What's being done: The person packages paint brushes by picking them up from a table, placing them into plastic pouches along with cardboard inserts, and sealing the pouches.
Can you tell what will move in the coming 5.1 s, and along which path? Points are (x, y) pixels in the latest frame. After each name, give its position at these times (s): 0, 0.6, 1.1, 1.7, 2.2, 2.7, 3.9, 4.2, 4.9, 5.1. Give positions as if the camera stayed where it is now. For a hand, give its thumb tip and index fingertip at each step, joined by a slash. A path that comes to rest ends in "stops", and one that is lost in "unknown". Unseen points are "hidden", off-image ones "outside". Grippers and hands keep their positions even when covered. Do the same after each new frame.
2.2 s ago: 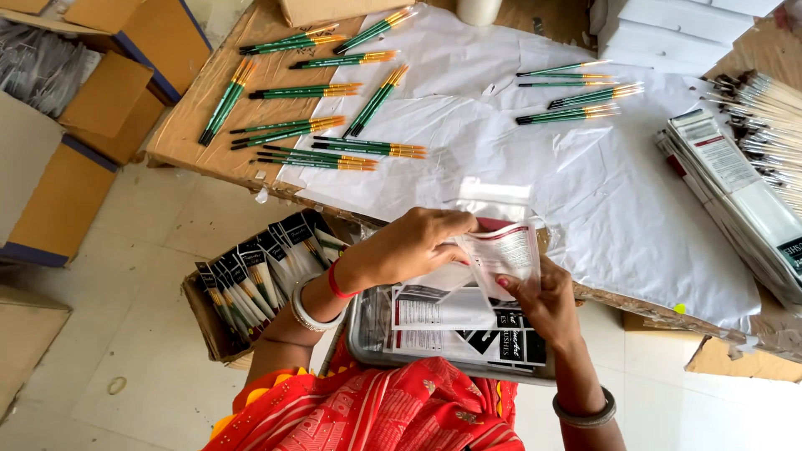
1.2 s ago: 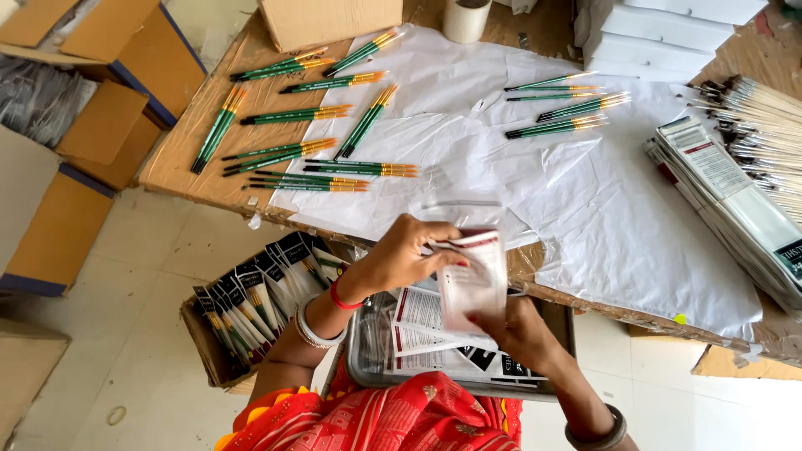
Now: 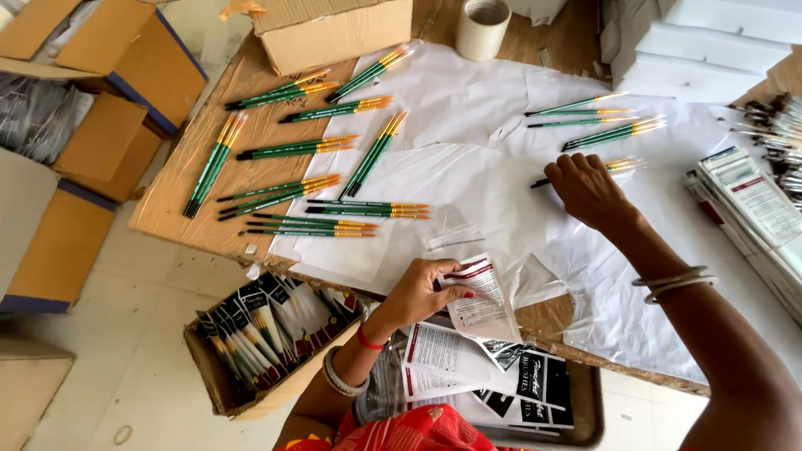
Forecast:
bunch of green paint brushes: (586, 173) (674, 389) outside (487, 391) hidden hidden hidden hidden hidden hidden
bunch of green paint brushes: (613, 134) (613, 134) (613, 134) (613, 134) (613, 134) (613, 134) (613, 134) (603, 124) (716, 191) (669, 266)
clear pouch with printed insert: (479, 298) (488, 320) (499, 347) (482, 346) (494, 338) (472, 302) (471, 398) stops
clear pouch with printed insert: hidden hidden hidden hidden hidden (458, 255) (500, 317) (488, 290) (493, 291) (505, 301)
left hand: (472, 295)/(470, 283) (475, 328)/(482, 293) (492, 361)/(488, 345) (499, 354)/(499, 337) (490, 342)/(499, 324) (455, 301)/(445, 296) (493, 325)/(491, 312) (488, 283)/(484, 271) (488, 284)/(484, 274) (491, 312)/(498, 288)
right hand: (565, 183)/(558, 177) (640, 331)/(643, 325) (588, 353)/(623, 334) (523, 364)/(515, 336) (542, 367)/(520, 332) (479, 359)/(505, 326) (579, 234)/(560, 231) (598, 133)/(586, 123) (704, 184)/(700, 172) (638, 273)/(634, 267)

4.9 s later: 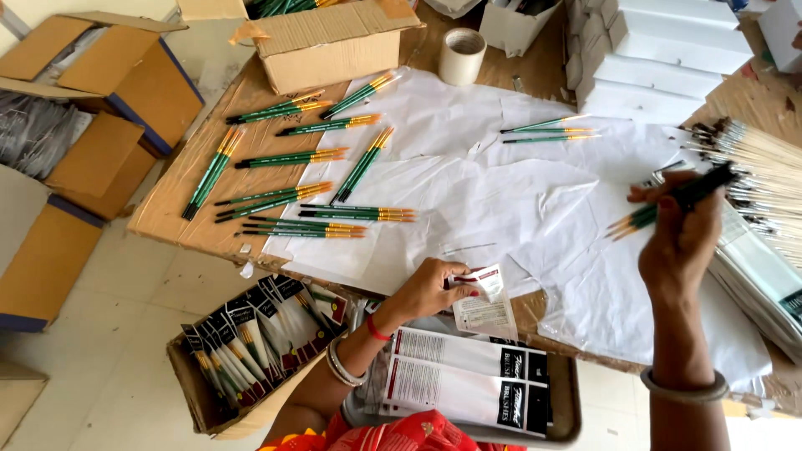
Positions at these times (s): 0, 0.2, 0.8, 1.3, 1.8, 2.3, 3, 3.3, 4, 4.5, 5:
bunch of green paint brushes: (670, 203) (637, 271) (573, 301) (494, 319) hidden hidden hidden hidden hidden hidden hidden
clear pouch with printed insert: (482, 301) (493, 309) (508, 335) (496, 319) (449, 358) (450, 380) (484, 369) hidden hidden hidden hidden
clear pouch with printed insert: hidden hidden hidden hidden hidden hidden (735, 254) (722, 243) (703, 223) outside (649, 347)
left hand: (477, 293)/(474, 284) (481, 320)/(486, 297) (503, 344)/(508, 319) (485, 329)/(476, 315) (476, 401)/(484, 383) (424, 399)/(459, 353) (718, 287)/(721, 288) outside/(772, 327) (769, 281)/(787, 275) outside outside
right hand: (660, 198)/(656, 187) (612, 279)/(607, 274) (559, 302)/(585, 269) (545, 333)/(566, 299) (497, 367)/(494, 350) (591, 395)/(595, 385) (688, 330)/(692, 321) (713, 335)/(725, 330) (736, 329)/(781, 325) (693, 295)/(731, 289) (650, 371)/(679, 343)

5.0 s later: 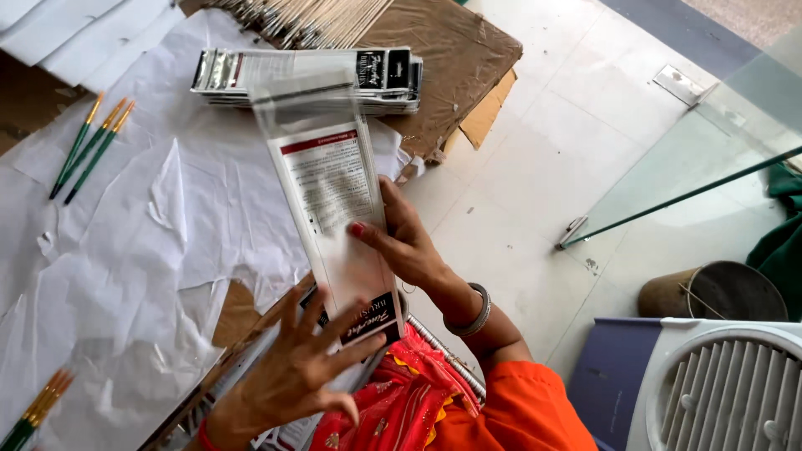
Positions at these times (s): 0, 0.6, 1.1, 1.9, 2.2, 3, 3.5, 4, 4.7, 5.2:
bunch of green paint brushes: (90, 149) (90, 149) (90, 149) (125, 125) (213, 250) (199, 339) outside (145, 416) hidden hidden
clear pouch with printed insert: (336, 213) (304, 358) (285, 353) (271, 341) (275, 352) (270, 345) (264, 330) (248, 313) (348, 359) (348, 359)
left hand: (364, 406)/(378, 345) (273, 379)/(233, 346) (217, 378)/(213, 365) (194, 364)/(169, 339) (208, 379)/(179, 363) (219, 410)/(205, 387) (204, 406)/(189, 396) (171, 425)/(153, 427) outside outside
right hand: (355, 229)/(353, 180) (275, 309)/(298, 320) (133, 245)/(118, 252) (111, 115)/(130, 124) (197, 264)/(234, 268) (193, 324)/(230, 355) outside/(30, 413) (213, 394)/(192, 351) (204, 415)/(191, 395) (63, 446)/outside

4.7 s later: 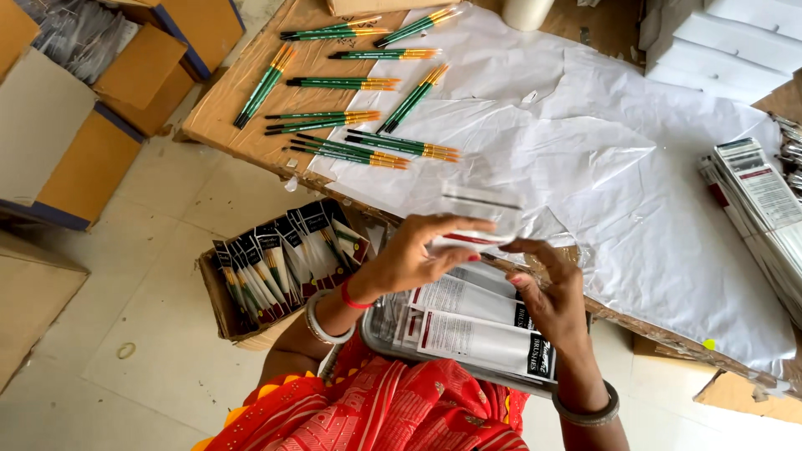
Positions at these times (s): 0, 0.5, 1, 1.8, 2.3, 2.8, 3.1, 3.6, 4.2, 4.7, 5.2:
bunch of green paint brushes: (348, 153) (348, 153) (376, 164) (795, 283) (629, 226) (563, 247) hidden hidden hidden hidden hidden
clear pouch with printed insert: (476, 229) (457, 275) (460, 299) (527, 270) (534, 272) (550, 272) (531, 257) (555, 254) hidden hidden hidden
clear pouch with printed insert: hidden hidden hidden hidden hidden hidden hidden hidden (554, 290) (481, 270) (466, 277)
left hand: (475, 256)/(493, 222) (456, 308)/(458, 295) (448, 321)/(455, 314) (526, 271)/(544, 248) (530, 255)/(531, 247) (544, 267)/(537, 251) (534, 246)/(525, 231) (505, 250)/(529, 223) (541, 295)/(575, 259) (468, 280)/(476, 264) (448, 246)/(448, 232)
right hand: (506, 268)/(503, 248) (487, 189)/(463, 201) (359, 157)/(357, 147) (698, 268)/(701, 260) (616, 221)/(611, 209) (574, 226)/(610, 176) (630, 251)/(665, 233) (577, 277)/(573, 266) (598, 286)/(577, 259) (512, 274)/(503, 279) (416, 156)/(416, 144)

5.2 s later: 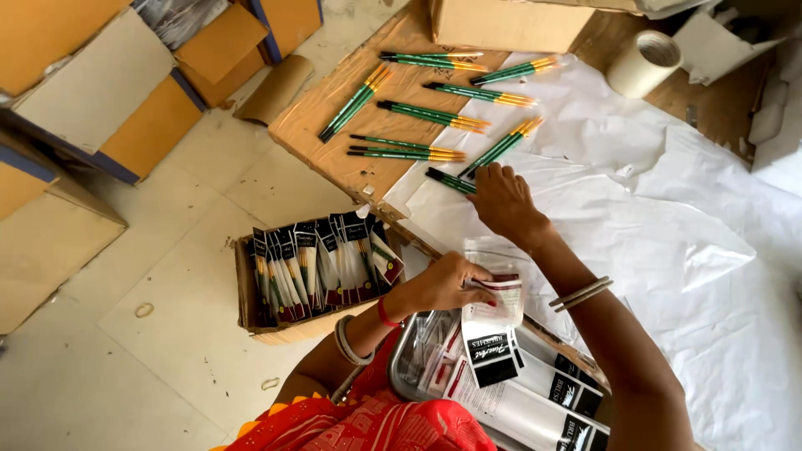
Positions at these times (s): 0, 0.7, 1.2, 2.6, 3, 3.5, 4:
bunch of green paint brushes: (476, 190) outside (754, 411) hidden hidden hidden hidden
bunch of green paint brushes: (500, 147) (500, 147) (500, 147) (500, 147) (500, 147) (510, 136) (672, 246)
clear pouch with printed insert: (491, 319) (527, 322) (550, 315) (508, 398) stops
clear pouch with printed insert: hidden hidden hidden (541, 297) (527, 301) (502, 281) (487, 275)
left hand: (494, 305)/(497, 288) (556, 336)/(583, 314) (583, 348)/(584, 331) (560, 341)/(591, 317) (529, 332)/(541, 307) (514, 264)/(513, 256) (509, 271)/(514, 264)
right hand: (479, 198)/(482, 185) (692, 348)/(717, 341) (740, 328)/(762, 314) (576, 373)/(585, 339) (576, 284)/(562, 308) (509, 144)/(498, 138) (643, 249)/(641, 241)

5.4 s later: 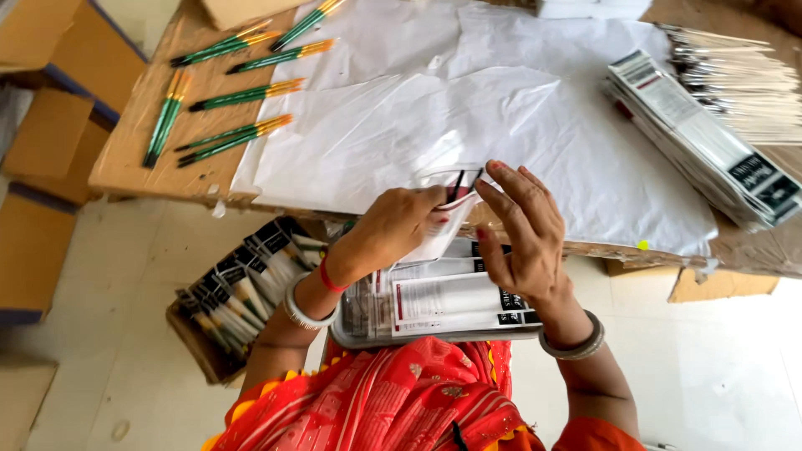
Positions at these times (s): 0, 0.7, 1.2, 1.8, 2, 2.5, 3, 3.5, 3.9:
bunch of green paint brushes: (460, 190) (458, 211) (450, 214) (435, 246) (429, 257) stops
bunch of green paint brushes: (233, 139) (233, 139) (233, 139) (233, 139) (233, 139) (237, 148) (313, 138) (461, 120) (402, 163)
clear pouch with printed insert: (439, 223) (448, 232) (468, 237) (431, 259) stops
clear pouch with printed insert: hidden hidden hidden (398, 237) (369, 232) (350, 215) (359, 205) (403, 192) (389, 203)
left hand: (442, 215)/(440, 202) (434, 223)/(446, 207) (404, 240)/(407, 227) (405, 249)/(410, 212) (379, 252)/(382, 232) (345, 207)/(350, 194) (357, 203)/(356, 193) (395, 211)/(397, 196) (403, 195)/(397, 174)
right hand: (482, 222)/(474, 187) (466, 258)/(461, 200) (479, 250)/(477, 231) (421, 220)/(415, 217) (384, 194)/(384, 210) (242, 156)/(235, 139) unknown

